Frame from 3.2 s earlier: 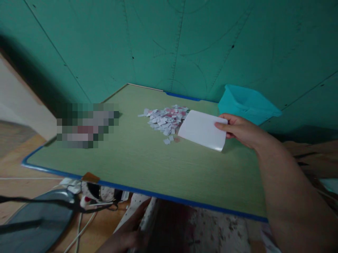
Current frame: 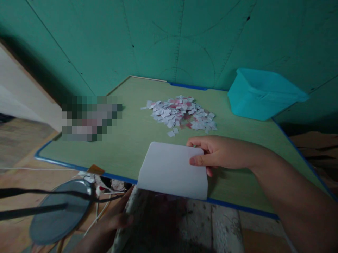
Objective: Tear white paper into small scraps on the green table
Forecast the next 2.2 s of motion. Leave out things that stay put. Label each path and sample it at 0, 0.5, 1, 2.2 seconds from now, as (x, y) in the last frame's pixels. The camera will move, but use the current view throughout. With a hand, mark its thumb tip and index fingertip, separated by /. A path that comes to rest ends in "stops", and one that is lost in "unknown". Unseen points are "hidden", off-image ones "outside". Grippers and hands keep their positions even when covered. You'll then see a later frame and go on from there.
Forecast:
glossy white sheet: (173, 170) (178, 163) (220, 114) (212, 118)
right hand: (190, 164)/(190, 161) (197, 156)/(196, 154) (232, 101)/(233, 102) (225, 105)/(225, 107)

